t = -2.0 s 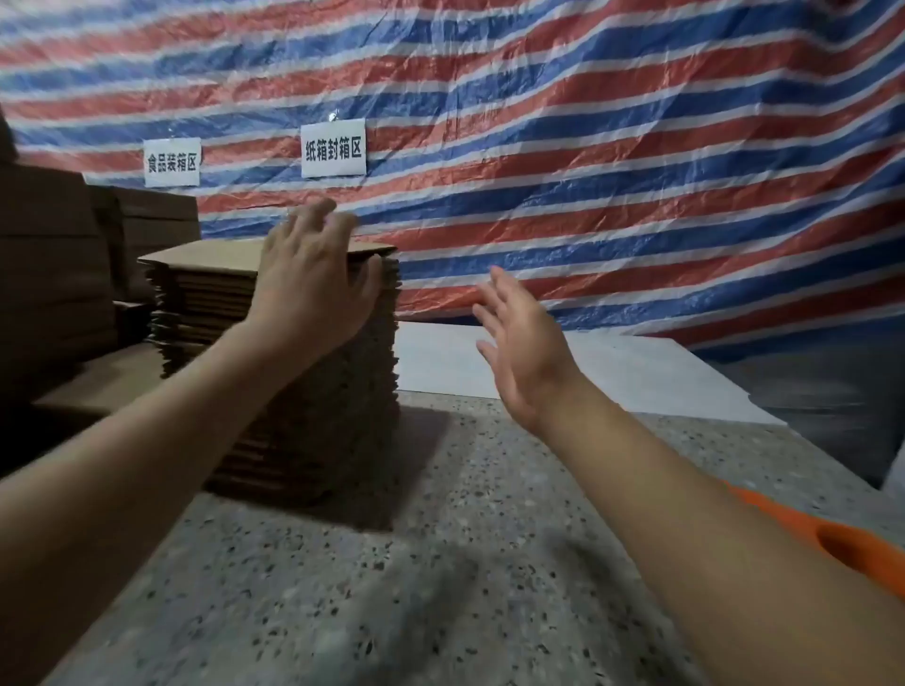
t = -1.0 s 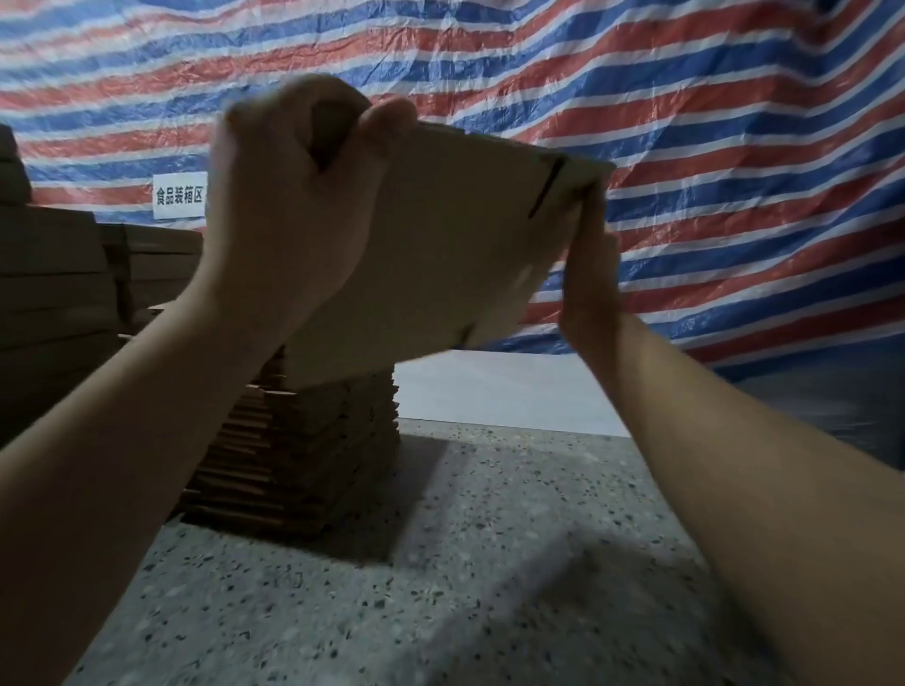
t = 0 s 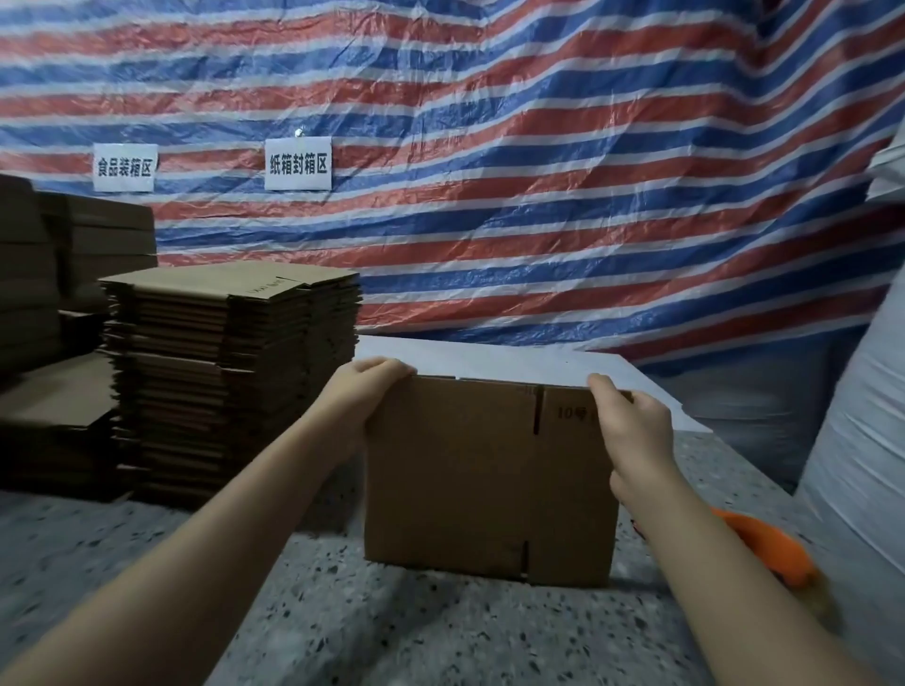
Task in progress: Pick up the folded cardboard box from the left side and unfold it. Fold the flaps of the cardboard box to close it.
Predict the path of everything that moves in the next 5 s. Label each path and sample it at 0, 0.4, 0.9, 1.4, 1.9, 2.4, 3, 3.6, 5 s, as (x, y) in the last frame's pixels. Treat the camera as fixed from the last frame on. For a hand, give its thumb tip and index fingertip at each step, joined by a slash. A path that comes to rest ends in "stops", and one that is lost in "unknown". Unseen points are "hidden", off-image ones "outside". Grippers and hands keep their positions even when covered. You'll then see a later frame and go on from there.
brown cardboard box: (489, 478) (491, 484) (507, 502) (510, 483) (508, 457) (510, 459) (512, 462) (508, 458) (512, 469)
left hand: (414, 367)/(421, 380) (429, 367)/(436, 379) (418, 382)/(462, 417) (444, 377)/(469, 388) (450, 364)/(470, 377) (472, 383)/(468, 383) (463, 391)/(448, 361) (453, 381)/(465, 395) (462, 390)/(460, 395)
right hand: (592, 377)/(595, 409) (600, 378)/(584, 413) (595, 371)/(555, 408) (601, 384)/(557, 403) (575, 381)/(547, 403) (582, 370)/(547, 384) (543, 402)/(536, 393) (543, 395)/(536, 390) (556, 391)/(546, 408)

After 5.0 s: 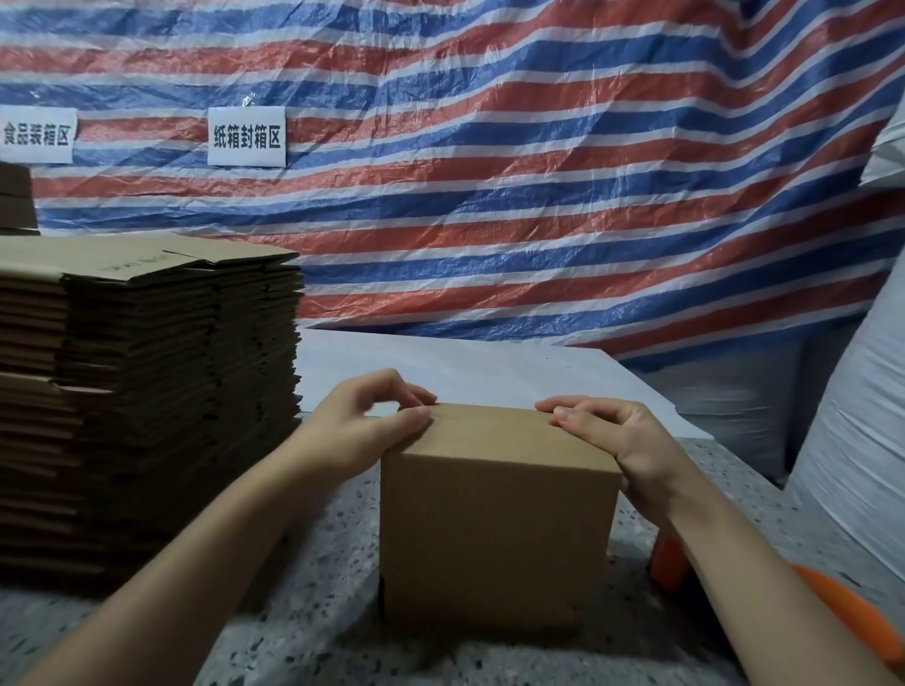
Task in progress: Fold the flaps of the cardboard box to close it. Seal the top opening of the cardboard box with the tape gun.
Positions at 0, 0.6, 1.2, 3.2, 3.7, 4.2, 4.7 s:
orange and blue tape gun: (813, 608) (813, 608) (772, 630) (588, 350) (602, 358) (617, 366) (585, 368)
left hand: (430, 409)/(426, 417) (565, 466)/(543, 416) (568, 466)/(546, 412) (449, 349)/(463, 370) (401, 357)/(421, 357) (370, 366)/(391, 360) (372, 374)/(365, 421)
right hand: (558, 410)/(543, 432) (575, 384)/(556, 405) (694, 594)/(748, 601) (526, 293)/(551, 333) unknown

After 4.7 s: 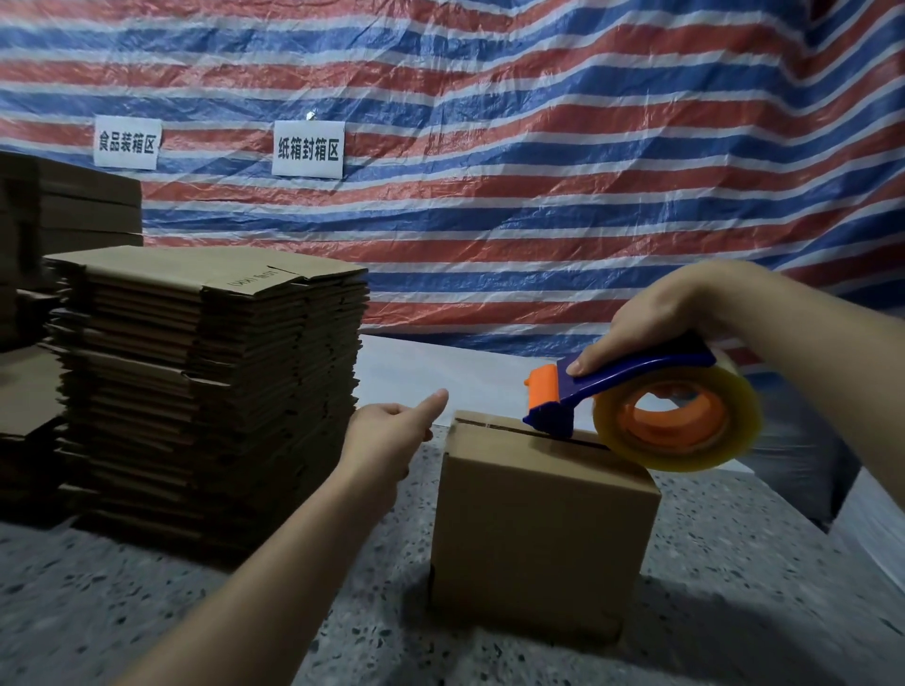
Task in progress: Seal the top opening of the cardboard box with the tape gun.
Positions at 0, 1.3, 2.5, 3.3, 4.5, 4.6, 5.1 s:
orange and blue tape gun: (651, 400) (639, 407) (784, 450) (817, 491) (729, 568) (728, 574) (781, 602)
left hand: (438, 385)/(428, 427) (446, 441)/(440, 485) (483, 397)/(477, 406) (572, 438)/(557, 438) (644, 443)/(599, 437) (644, 443)/(597, 437) (640, 434)/(596, 436)
right hand: (573, 375)/(625, 387) (561, 384)/(613, 389) (669, 415)/(711, 429) (702, 448)/(742, 472) (662, 554)/(710, 556) (662, 571)/(723, 585) (652, 421)/(583, 445)

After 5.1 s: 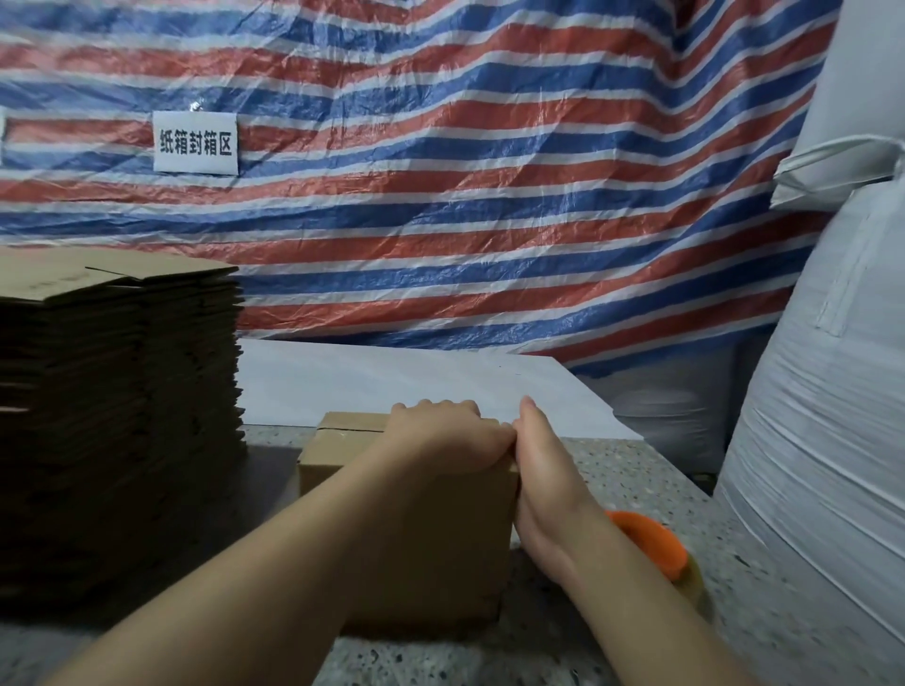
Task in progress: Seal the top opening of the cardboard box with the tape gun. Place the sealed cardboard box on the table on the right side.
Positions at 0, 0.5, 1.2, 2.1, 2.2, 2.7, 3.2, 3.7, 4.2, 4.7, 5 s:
brown cardboard box: (421, 530) (413, 522) (405, 421) (389, 448) (388, 446) (370, 430) (369, 386) (358, 378) (327, 373) stops
left hand: (510, 415)/(478, 422) (360, 337)/(355, 355) (330, 364)/(337, 388) (314, 503)/(326, 463) (301, 468)/(326, 460) (301, 399)/(329, 425) (320, 368)/(335, 387) (308, 358)/(314, 376) (335, 359)/(341, 372) (176, 227)/(154, 201) (144, 313)/(108, 299)
right hand: (517, 402)/(456, 432) (524, 402)/(517, 438) (455, 433)/(483, 395) (450, 450)/(458, 442) (484, 415)/(462, 437) (423, 469)/(423, 440) (413, 421)/(416, 406) (394, 407)/(403, 403) (412, 380)/(419, 396) (396, 374)/(413, 407) (370, 362)/(375, 368)

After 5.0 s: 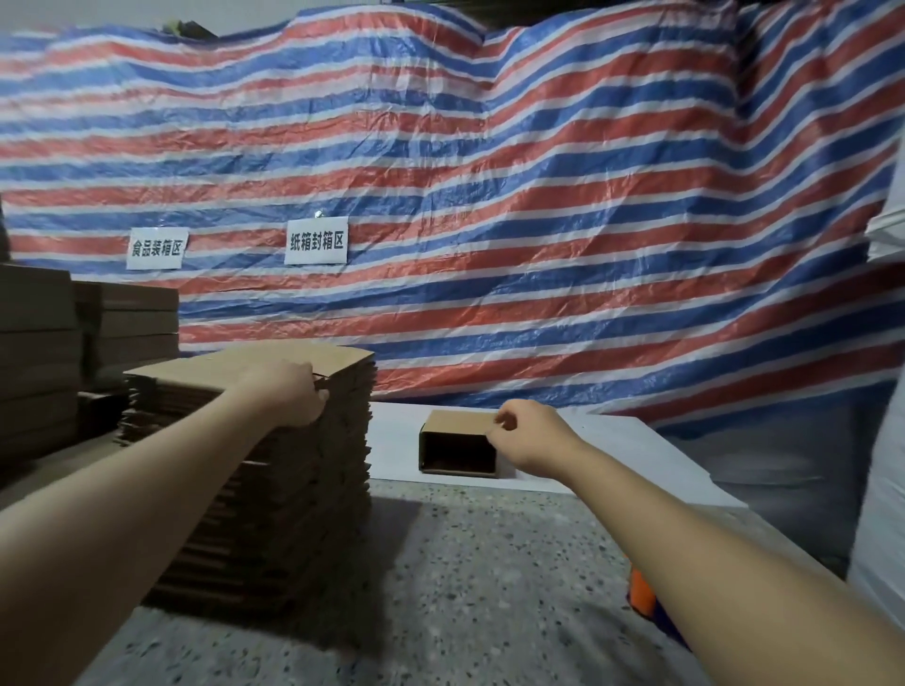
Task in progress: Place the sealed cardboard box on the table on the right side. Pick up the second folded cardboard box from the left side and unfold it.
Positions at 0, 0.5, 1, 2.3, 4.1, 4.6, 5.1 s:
brown cardboard box: (240, 364) (249, 357) (450, 318) (526, 522) (542, 534) stops
left hand: (330, 391)/(303, 381) (321, 354)/(314, 351) (402, 211)/(399, 221) (451, 426)/(456, 446) (478, 438)/(502, 459) unknown
right hand: (492, 428)/(494, 432) (449, 388)/(464, 381) (584, 195)/(567, 244) (620, 440)/(622, 468) (606, 450)/(580, 479) unknown

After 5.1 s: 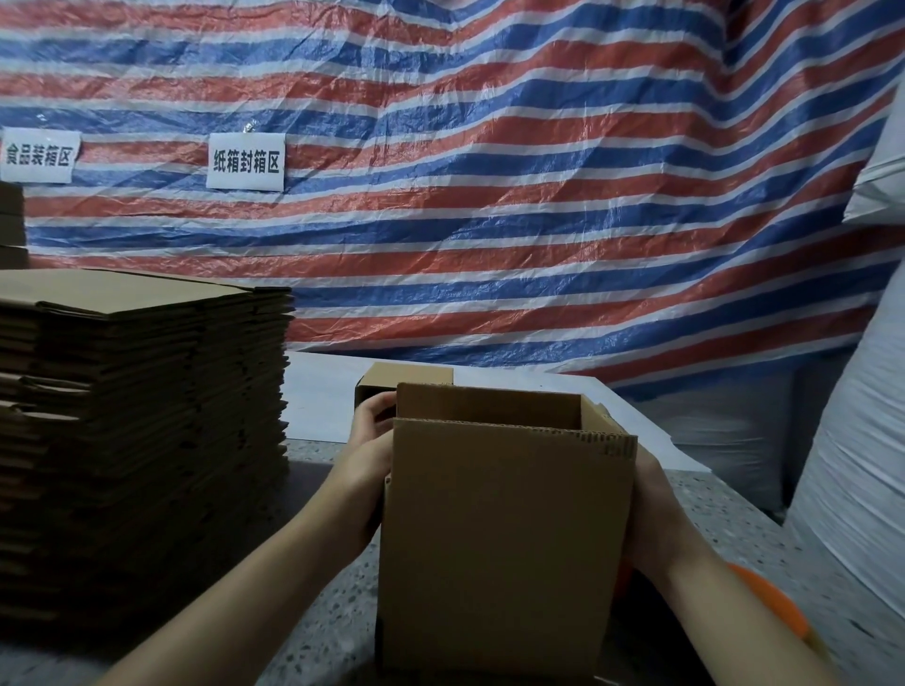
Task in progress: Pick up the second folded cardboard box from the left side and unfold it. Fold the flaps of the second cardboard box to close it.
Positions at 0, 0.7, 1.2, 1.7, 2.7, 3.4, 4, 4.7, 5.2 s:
brown cardboard box: (503, 535) (500, 532) (495, 534) (491, 535) (491, 557) (489, 560) (489, 560) (493, 552) (490, 551)
orange and blue tape gun: (749, 601) (749, 601) (749, 601) (749, 601) (749, 601) (690, 618) (709, 467) (562, 371) (556, 373)
left hand: (429, 429)/(405, 390) (428, 432)/(431, 392) (406, 403)/(448, 404) (440, 430)/(427, 407) (529, 456)/(517, 421) (540, 479)/(520, 441) (534, 478)/(513, 446) (465, 398)/(495, 426) (452, 349)/(467, 360)
right hand: (596, 414)/(551, 426) (538, 441)/(528, 443) (535, 462)/(533, 466) (578, 404)/(531, 425) (547, 444)/(528, 449) (628, 572)/(699, 607) (676, 426)/(705, 486) (516, 299)/(526, 334) (511, 305)/(518, 339)

